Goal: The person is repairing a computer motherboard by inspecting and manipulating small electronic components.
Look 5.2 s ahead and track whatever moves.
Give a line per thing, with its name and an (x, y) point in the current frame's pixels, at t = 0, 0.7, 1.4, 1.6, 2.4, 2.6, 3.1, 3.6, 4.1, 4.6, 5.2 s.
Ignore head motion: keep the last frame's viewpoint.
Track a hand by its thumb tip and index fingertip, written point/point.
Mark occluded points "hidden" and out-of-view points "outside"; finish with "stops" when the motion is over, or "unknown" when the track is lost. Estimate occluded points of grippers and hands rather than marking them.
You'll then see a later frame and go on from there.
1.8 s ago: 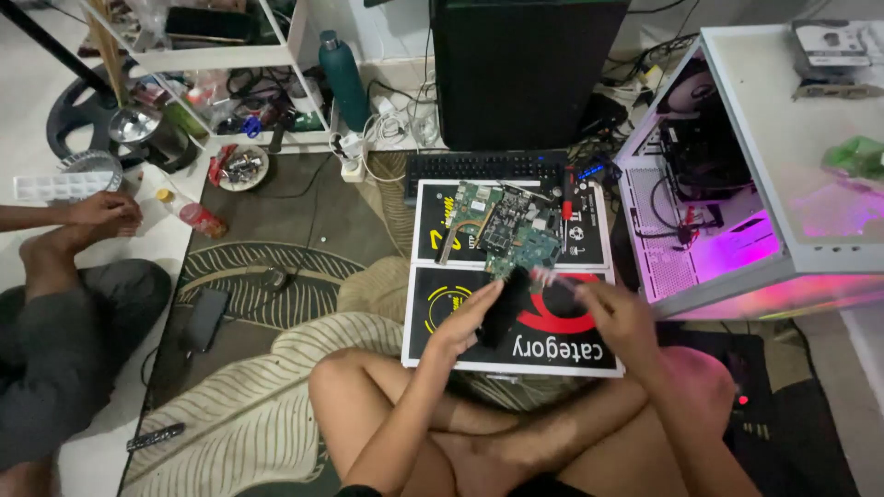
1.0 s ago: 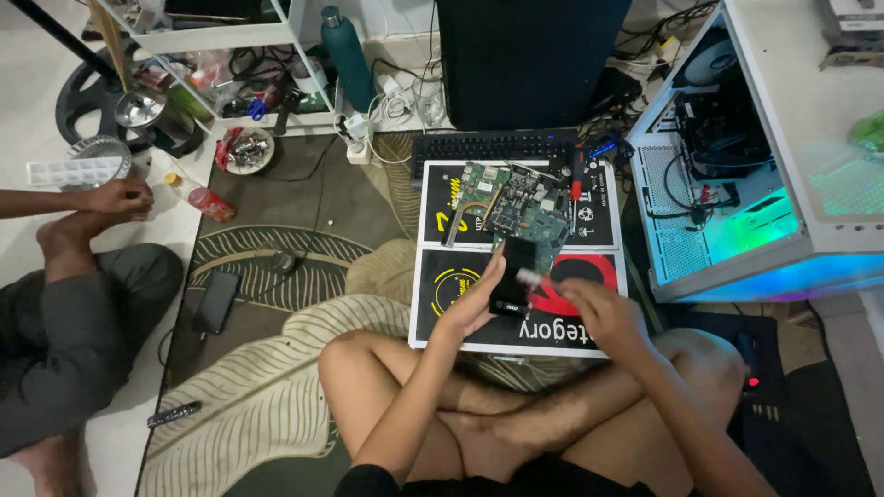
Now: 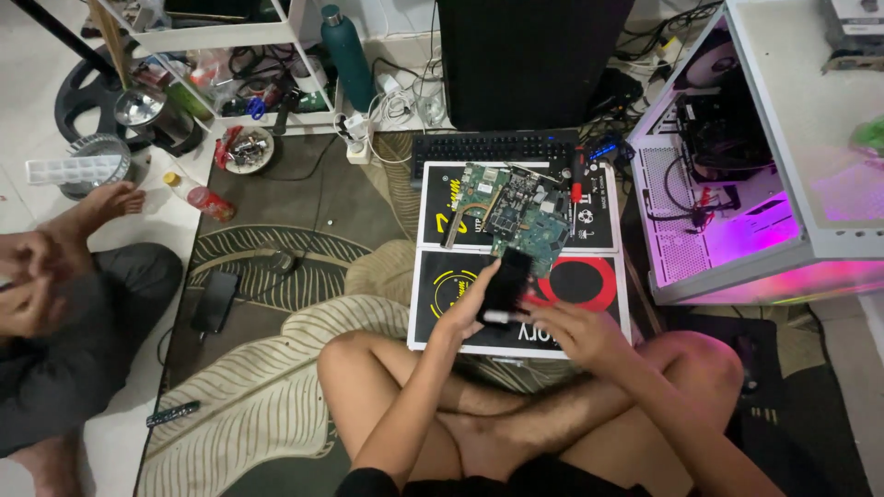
black finned heatsink: (506, 287) (501, 299) (497, 295) (502, 289) (498, 283) (498, 283) (499, 284) (498, 276) (508, 287) (513, 275) (489, 281)
translucent pink toothbrush: (524, 318) (553, 273) (525, 298) (569, 248) (529, 299) (528, 311) (554, 276) (568, 261) (567, 255) (572, 259) (570, 264)
left hand: (500, 254)/(523, 271) (496, 262)/(506, 256) (496, 257)/(504, 265) (522, 277)/(515, 259) (490, 250)/(502, 258) (487, 248)/(500, 252) (488, 250)/(503, 255) (511, 274)/(496, 261) (505, 313)/(495, 277) (514, 321)/(489, 275) (489, 278)/(490, 247)
right hand: (542, 325)/(533, 315) (566, 285)/(563, 271) (549, 305)/(534, 294) (579, 259)/(572, 255) (542, 301)/(538, 294) (550, 317)/(540, 304) (565, 279)/(568, 276) (576, 269)/(577, 271) (578, 263)/(577, 269) (581, 263)/(580, 269) (579, 272)/(579, 277)

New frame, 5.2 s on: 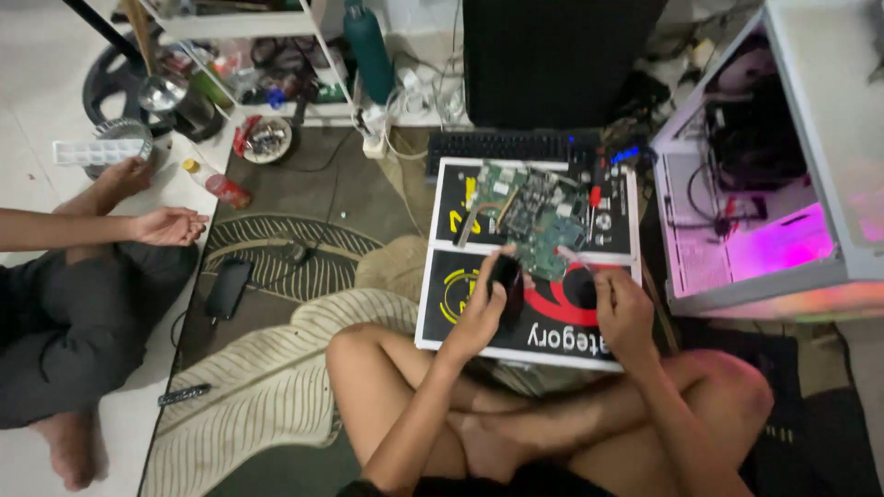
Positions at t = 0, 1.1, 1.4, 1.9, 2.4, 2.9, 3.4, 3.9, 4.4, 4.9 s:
black finned heatsink: (504, 282) (520, 308) (515, 298) (511, 279) (522, 289) (526, 290) (530, 298) (529, 297) (527, 289) (523, 285)
translucent pink toothbrush: (587, 269) (547, 335) (543, 322) (568, 291) (564, 301) (589, 306) stops
black smartphone: hidden hidden hidden hidden hidden hidden hidden hidden (726, 350) (677, 255)
left hand: (505, 279)/(506, 248) (543, 313)/(537, 294) (539, 304)/(532, 285) (527, 265)/(512, 251) (545, 293)/(528, 260) (540, 294)/(530, 264) (543, 300)/(532, 273) (542, 298)/(533, 270) (540, 291)/(531, 265) (549, 286)/(531, 256)
right hand: (597, 277)/(595, 282) (561, 354)/(558, 346) (562, 342)/(559, 333) (581, 312)/(575, 304) (571, 315)/(567, 306) (843, 398)/(845, 398) (752, 448)/(770, 435) (755, 477)/outside (757, 355)/(711, 336) (690, 247)/(677, 236)

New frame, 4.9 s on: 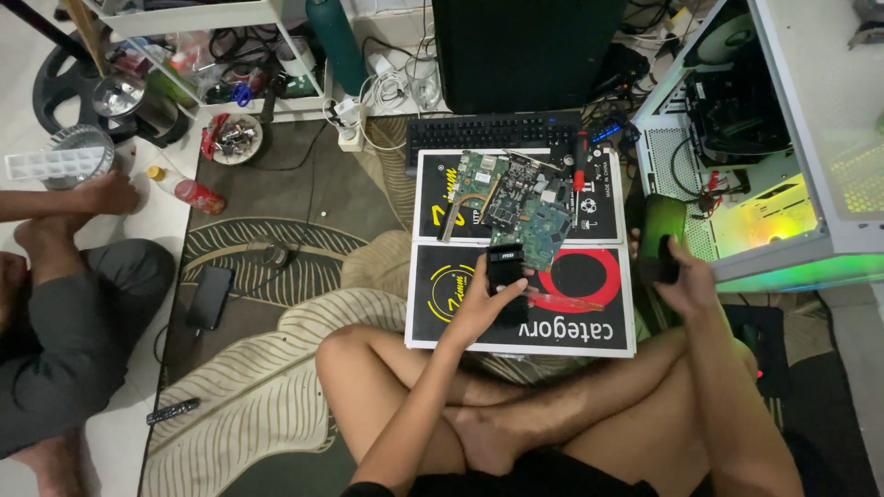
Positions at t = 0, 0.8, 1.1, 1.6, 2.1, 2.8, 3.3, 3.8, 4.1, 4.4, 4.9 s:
black finned heatsink: (507, 283) (510, 286) (514, 286) (517, 292) (509, 278) (504, 269) (493, 269) (495, 272) (496, 271) stops
translucent pink toothbrush: (566, 300) (566, 300) (566, 300) (566, 300) (566, 300) (556, 293) (530, 267) (544, 268) (538, 274) (519, 300) (518, 297)
black smartphone: (660, 239) (649, 251) (654, 252) (649, 266) hidden hidden hidden hidden hidden hidden hidden
left hand: (533, 283)/(513, 251) (537, 289)/(516, 256) (533, 289)/(518, 257) (545, 295)/(524, 263) (528, 279)/(514, 247) (513, 267)/(513, 240) (466, 238)/(504, 232) (479, 239)/(500, 229) (483, 241)/(503, 238) (479, 245)/(506, 246) (487, 251)/(516, 249)
right hand: (673, 231)/(660, 220) (675, 235)/(650, 238) (674, 235)/(649, 236) (667, 245)/(641, 254) (630, 232)/(630, 242) (564, 291)/(567, 272) (544, 279)/(541, 267) (557, 273)/(554, 264) (556, 277)/(547, 267) (536, 298)/(531, 292) (534, 298)/(534, 288)

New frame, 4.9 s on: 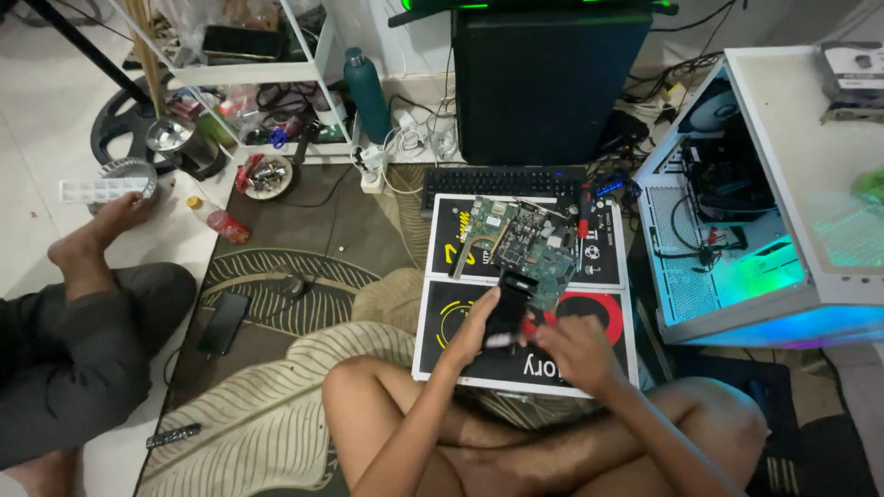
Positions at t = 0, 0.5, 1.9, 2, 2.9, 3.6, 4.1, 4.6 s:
translucent pink toothbrush: (524, 338) (526, 338) (550, 309) (535, 327) (557, 306) (541, 323) (555, 309) (553, 312)
left hand: (496, 293)/(522, 293) (513, 271)/(521, 291) (505, 292)/(511, 284) (503, 289)/(510, 283) (508, 295)/(513, 286) (498, 286)/(504, 285) (493, 283)/(514, 278) (507, 295)/(513, 285)
right hand: (538, 342)/(539, 333) (542, 342)/(542, 332) (560, 320)/(555, 309) (548, 336)/(544, 319) (566, 321)/(563, 309) (556, 329)/(551, 319) (567, 321)/(560, 310) (566, 321)/(562, 313)

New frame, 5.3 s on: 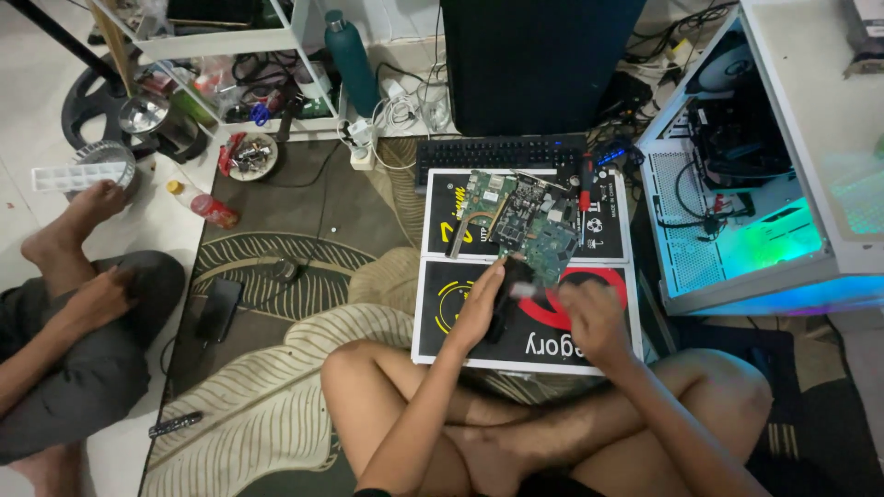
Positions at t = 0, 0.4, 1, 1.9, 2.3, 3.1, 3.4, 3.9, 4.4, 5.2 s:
translucent pink toothbrush: (547, 295) (555, 289) (532, 314) (550, 287) (531, 303) (548, 286) (545, 292) (548, 284) stops
left hand: (500, 271)/(509, 261) (507, 272)/(519, 260) (500, 272)/(511, 261) (499, 266)/(511, 257) (501, 266)/(514, 256) (482, 258)/(506, 259) (495, 271)/(503, 274) (480, 263)/(517, 284) (480, 264)/(519, 286) (503, 265)/(510, 281)
right hand: (565, 301)/(557, 293) (571, 295)/(565, 289) (548, 318)/(545, 310) (561, 296)/(557, 286) (551, 312)/(543, 301) (560, 299)/(555, 289) (558, 300)/(554, 290) (561, 294)/(557, 285) (563, 294)/(559, 287) (558, 298)/(553, 291)

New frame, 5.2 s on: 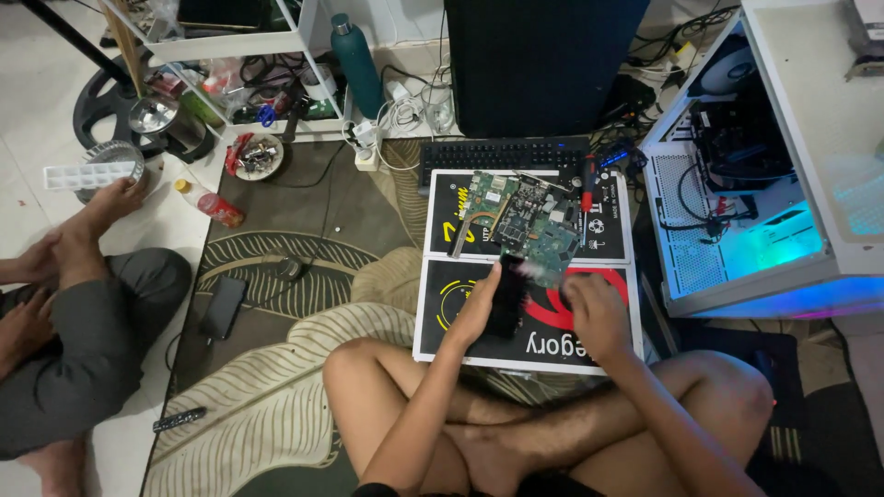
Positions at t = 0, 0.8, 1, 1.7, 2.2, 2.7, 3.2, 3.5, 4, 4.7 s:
black finned heatsink: (507, 297) (504, 303) (499, 307) (514, 301) (512, 307) (508, 307) (523, 304) stops
translucent pink toothbrush: (554, 280) (551, 288) (550, 284) (565, 283) (555, 290) (554, 292) (561, 321) (583, 330) stops
left hand: (508, 262)/(514, 279) (509, 263)/(519, 262) (510, 266)/(517, 259) (505, 268)/(502, 264) (499, 278)/(509, 272) (497, 278)/(519, 283) (523, 295)/(511, 257) (527, 303)/(510, 262) stops
right hand: (562, 297)/(557, 290) (559, 305)/(552, 295) (564, 298)/(560, 288) (570, 288)/(571, 282) (565, 299)/(561, 291) (561, 306)/(563, 295) (576, 332)/(549, 312) (632, 307)/(628, 301) (640, 326)/(647, 317) (638, 301)/(650, 293)

